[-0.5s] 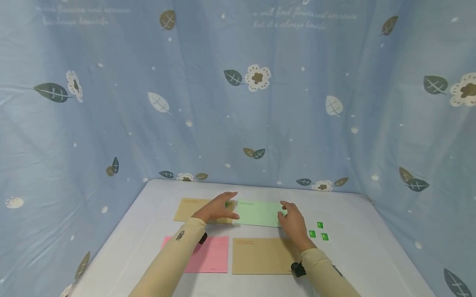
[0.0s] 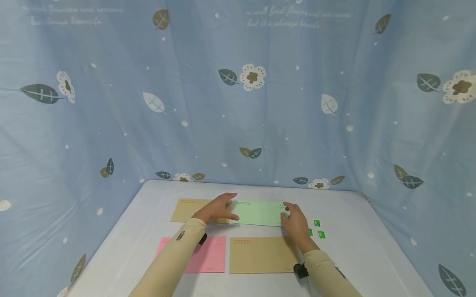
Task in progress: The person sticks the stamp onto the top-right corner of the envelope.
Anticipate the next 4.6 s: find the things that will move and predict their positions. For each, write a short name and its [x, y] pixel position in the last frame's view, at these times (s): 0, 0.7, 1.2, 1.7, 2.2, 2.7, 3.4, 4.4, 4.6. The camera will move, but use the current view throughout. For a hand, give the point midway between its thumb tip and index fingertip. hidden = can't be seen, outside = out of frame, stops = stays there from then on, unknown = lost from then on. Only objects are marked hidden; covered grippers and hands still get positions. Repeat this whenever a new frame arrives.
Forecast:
right hand: [283, 211] [294, 213] [302, 215] [309, 217] [317, 221] [319, 224] [318, 223] stops

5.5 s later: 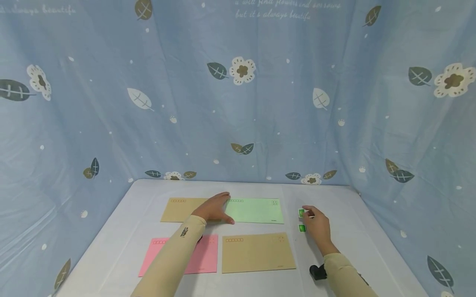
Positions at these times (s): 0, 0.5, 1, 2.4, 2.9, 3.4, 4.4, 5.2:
small green postage stamp: [302, 213] [298, 211] [295, 211] [287, 207] [284, 206] [280, 205] [273, 203] [269, 201]
right hand: [305, 213] [300, 211] [297, 210] [289, 207] [285, 205] [282, 205] [274, 202] [271, 200]

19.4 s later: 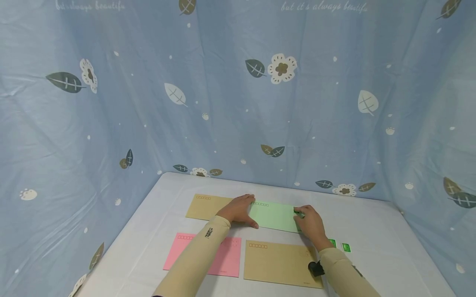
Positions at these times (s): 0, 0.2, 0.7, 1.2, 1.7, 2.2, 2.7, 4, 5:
right hand: [294, 216] [294, 217] [294, 217] [294, 217] [294, 216] [294, 216] [295, 215] [301, 213] [315, 222]

